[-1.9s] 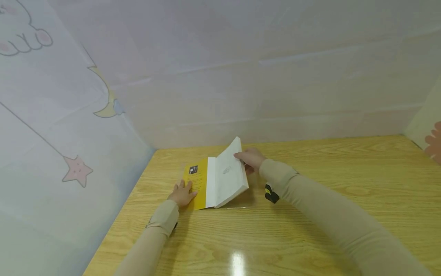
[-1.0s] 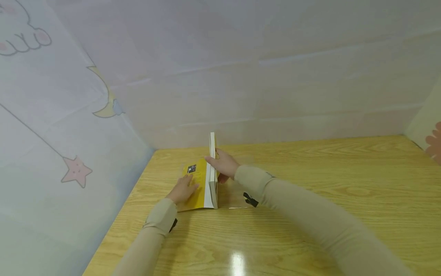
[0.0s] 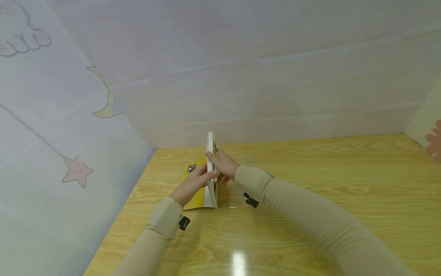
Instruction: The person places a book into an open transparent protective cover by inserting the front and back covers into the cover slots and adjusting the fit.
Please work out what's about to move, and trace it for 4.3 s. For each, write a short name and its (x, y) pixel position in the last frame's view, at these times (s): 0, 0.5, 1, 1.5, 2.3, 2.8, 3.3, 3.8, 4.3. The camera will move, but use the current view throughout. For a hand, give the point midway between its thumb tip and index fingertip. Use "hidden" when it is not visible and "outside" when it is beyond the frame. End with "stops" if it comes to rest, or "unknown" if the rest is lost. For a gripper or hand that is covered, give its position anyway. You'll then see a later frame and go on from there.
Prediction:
left hand: (219, 166) (218, 167) (216, 166) (216, 165) (199, 170) (187, 175) (180, 180) (178, 186) (175, 188)
right hand: (213, 151) (215, 152) (215, 152) (220, 158) (242, 169) (241, 174) (239, 175) stops

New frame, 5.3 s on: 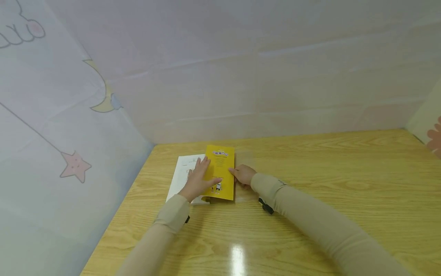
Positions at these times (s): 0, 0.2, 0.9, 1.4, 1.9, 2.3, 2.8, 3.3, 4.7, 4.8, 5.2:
transparent plastic book cover: (240, 186) (240, 186) (240, 186) (236, 177) stops
left hand: (220, 169) (225, 172) (226, 177) (221, 177) (222, 178) unknown
right hand: (236, 177) (236, 176) (247, 180) stops

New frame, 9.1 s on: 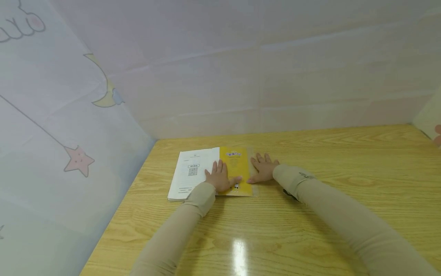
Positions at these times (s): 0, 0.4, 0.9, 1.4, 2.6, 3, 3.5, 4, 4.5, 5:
yellow paperback book: (211, 172) (211, 172) (211, 171) (213, 171) (211, 171) (211, 169) (206, 169) (200, 170) stops
transparent plastic book cover: (243, 172) (242, 172) (239, 171) (239, 171) (234, 170) (232, 166) (223, 162) (211, 164) (203, 167) (200, 166)
left hand: (237, 170) (235, 170) (227, 168) (230, 168) (225, 165) (222, 164) (216, 162) (208, 152) (207, 149) (196, 148)
right hand: (254, 169) (254, 170) (251, 167) (251, 163) (254, 164) (248, 157) (236, 145) (222, 149) (211, 166) (210, 185)

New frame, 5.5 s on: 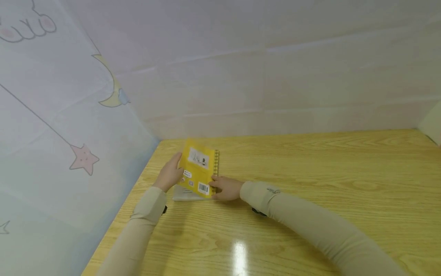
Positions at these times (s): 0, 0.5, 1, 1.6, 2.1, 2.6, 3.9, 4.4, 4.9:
yellow paperback book: (197, 172) (196, 174) (197, 175) (198, 175) (197, 175) (197, 174) (195, 154) (191, 156) (201, 162)
transparent plastic book cover: (198, 169) (196, 174) (197, 175) (198, 175) (197, 175) (197, 174) (195, 154) (191, 156) (202, 162)
left hand: (186, 160) (185, 173) (189, 176) (193, 178) (216, 180) (222, 176) (198, 155) stops

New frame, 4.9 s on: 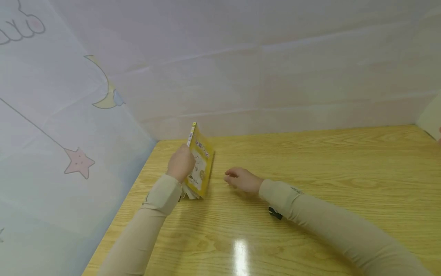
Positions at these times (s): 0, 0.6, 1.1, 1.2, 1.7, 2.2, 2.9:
yellow paperback book: (198, 163) (207, 160) (214, 162) (215, 162) (217, 160) (221, 158) (228, 159)
transparent plastic book cover: (199, 163) (207, 160) (214, 162) (215, 162) (217, 160) (221, 158) (228, 159)
left hand: (194, 156) (200, 152) (208, 152) (209, 151) (214, 150) (214, 150) (214, 156)
right hand: (229, 177) (230, 170) (233, 169) (233, 169) (234, 166) (240, 163) (254, 158)

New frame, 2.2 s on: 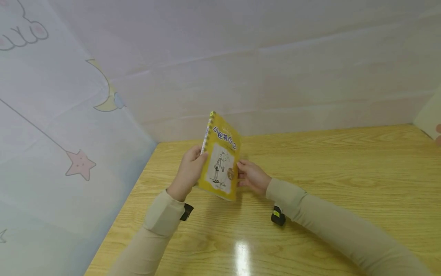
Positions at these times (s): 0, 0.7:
right hand: (239, 163) (253, 159)

